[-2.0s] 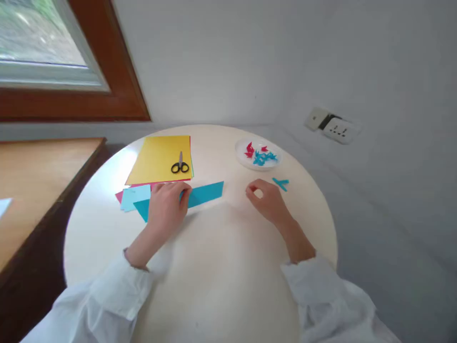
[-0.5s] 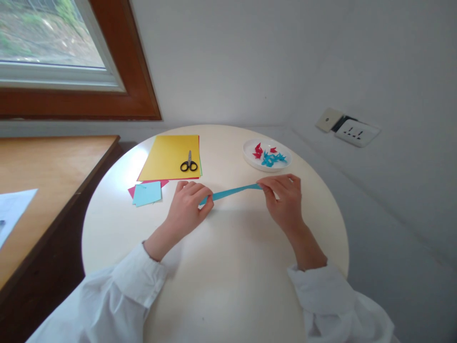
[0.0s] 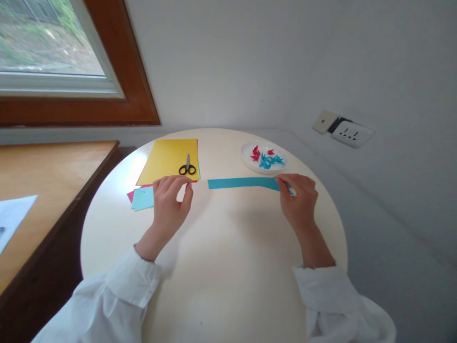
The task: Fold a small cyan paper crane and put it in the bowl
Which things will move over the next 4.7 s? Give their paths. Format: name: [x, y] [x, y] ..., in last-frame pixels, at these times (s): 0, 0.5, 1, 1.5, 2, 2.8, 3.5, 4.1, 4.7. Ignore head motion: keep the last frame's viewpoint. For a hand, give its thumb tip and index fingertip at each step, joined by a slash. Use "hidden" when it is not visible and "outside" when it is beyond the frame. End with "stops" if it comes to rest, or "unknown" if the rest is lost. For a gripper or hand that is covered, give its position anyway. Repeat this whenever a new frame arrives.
cyan paper sheet: [248, 182] [234, 192] [217, 209] [223, 194] [217, 201] [219, 208] [253, 184] [222, 202] [222, 198]
left hand: [188, 185]/[192, 185] [210, 198]/[213, 199] [212, 204]/[214, 211] [202, 197]/[205, 201] [206, 199]/[209, 203] [213, 207]/[213, 212] [185, 189]/[188, 193] [211, 200]/[215, 203] [205, 195]/[208, 199]
right hand: [278, 178]/[274, 180] [250, 189]/[245, 187] [222, 203]/[217, 205] [252, 188]/[248, 190] [235, 194]/[232, 184] [226, 204]/[221, 208] [271, 181]/[267, 185] [232, 199]/[226, 199] [238, 194]/[235, 198]

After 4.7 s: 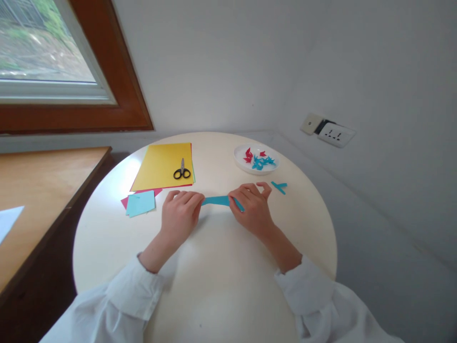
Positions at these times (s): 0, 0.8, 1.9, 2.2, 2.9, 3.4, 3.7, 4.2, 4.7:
cyan paper sheet: [217, 200] [216, 202] [241, 185] [228, 181] [206, 190] [200, 196] [200, 197] [214, 200] [220, 219]
left hand: [201, 198]/[204, 201] [200, 200]/[206, 203] [170, 185]/[172, 189] [199, 189]/[204, 189] [212, 199]/[209, 204] [208, 201]/[205, 206] [209, 201]/[206, 207] [216, 212]/[217, 215] [198, 207]/[190, 210]
right hand: [232, 196]/[230, 200] [226, 197]/[222, 198] [263, 180]/[258, 183] [253, 182]/[248, 185] [216, 204]/[213, 194] [210, 209]/[205, 204] [211, 210]/[205, 204] [216, 201]/[215, 205] [234, 195]/[240, 206]

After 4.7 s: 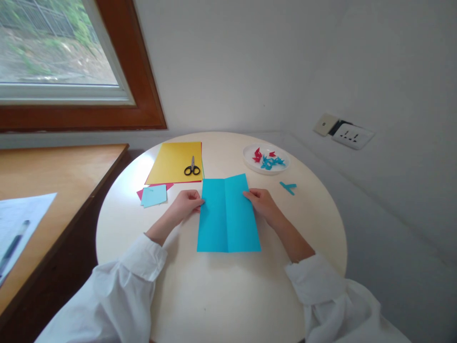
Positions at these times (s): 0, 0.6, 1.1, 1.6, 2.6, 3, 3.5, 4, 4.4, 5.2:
cyan paper sheet: [227, 214] [228, 219] [230, 224] stops
left hand: [206, 202]/[199, 204] [209, 208]/[219, 198] [218, 201]/[221, 193] [227, 198]/[225, 187] [226, 201]/[225, 188] [225, 201]/[225, 188] [226, 201]/[225, 187] [225, 206]/[226, 194] [227, 208]/[225, 194] [228, 212]/[227, 196]

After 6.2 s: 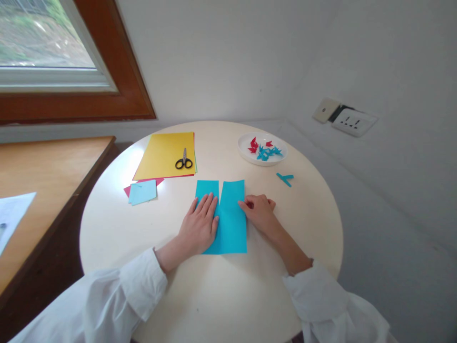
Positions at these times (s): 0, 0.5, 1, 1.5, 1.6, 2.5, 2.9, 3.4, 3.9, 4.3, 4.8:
cyan paper sheet: [224, 218] [226, 217] [227, 215] [229, 202] [231, 202] [232, 202] [234, 205] [235, 203] [235, 203] [244, 200] [250, 199]
left hand: [219, 217]/[218, 198] [220, 221]/[219, 203] [220, 221]/[219, 201] [222, 212]/[220, 193] [223, 212]/[220, 194] [221, 211]/[217, 196] [222, 221]/[219, 203] [222, 222]/[218, 202] [223, 223]/[218, 203] [223, 223]/[219, 203] [230, 236]/[216, 203]
right hand: [240, 201]/[243, 211] [237, 203]/[245, 217] [240, 203]/[246, 216] [239, 195]/[240, 202] [237, 194]/[241, 202] [240, 197]/[249, 212] [242, 208]/[252, 224] [245, 213]/[253, 227] [245, 215]/[254, 230] [251, 216]/[260, 229] [258, 213]/[266, 228]

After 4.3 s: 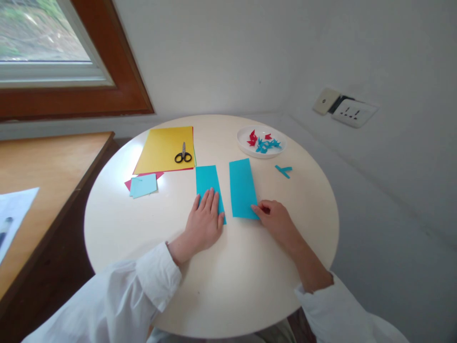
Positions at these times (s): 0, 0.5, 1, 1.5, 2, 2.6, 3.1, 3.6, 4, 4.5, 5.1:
cyan paper sheet: [243, 190] [249, 188] [251, 193] [255, 194] [254, 194] [252, 193] [246, 195] [242, 190] [238, 192] [239, 191] [239, 187]
cyan paper half-sheet strip: [210, 189] [211, 191] [214, 202] [221, 207] [195, 167] [159, 142] [163, 151] [162, 155] stops
left hand: [223, 213]/[219, 194] [230, 224]/[216, 193] [222, 231]/[219, 207] [223, 237]/[223, 215] [175, 157]/[174, 154] [164, 142]/[162, 136] [173, 163]/[171, 160] [239, 221]/[244, 213] [222, 213]/[222, 216] [217, 215]/[218, 218] [214, 221]/[222, 209]
right hand: [250, 205]/[259, 217] [257, 201]/[265, 215] [259, 202]/[269, 216] [262, 203]/[270, 217] [262, 203]/[271, 218] [259, 204]/[268, 217] [255, 205]/[262, 219] [249, 201]/[251, 217] [253, 213]/[253, 208] [232, 208]/[231, 214] [230, 198]/[231, 203]

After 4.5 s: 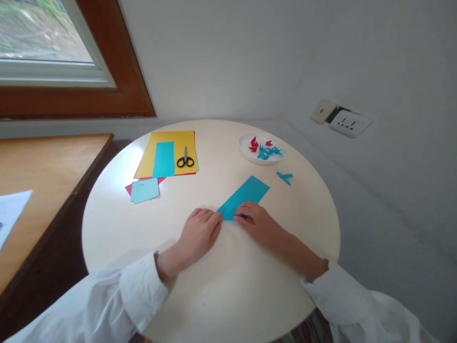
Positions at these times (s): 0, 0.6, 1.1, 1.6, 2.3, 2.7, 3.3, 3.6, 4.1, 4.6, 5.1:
left hand: [220, 223]/[221, 226] [217, 229]/[225, 216] [222, 234]/[227, 217] [238, 259]/[240, 228] [236, 256]/[240, 229] [237, 256]/[241, 229] [237, 256]/[241, 231] [236, 256]/[241, 231] [236, 256]/[241, 231] [237, 256]/[240, 229] [238, 239]/[231, 217]
right hand: [235, 216]/[234, 221] [232, 205]/[233, 210] [233, 204]/[234, 209] [232, 204]/[233, 209] [233, 204]/[234, 208] [233, 204]/[234, 208] [233, 203]/[234, 208] [234, 204]/[235, 203] [234, 204]/[234, 207] stops

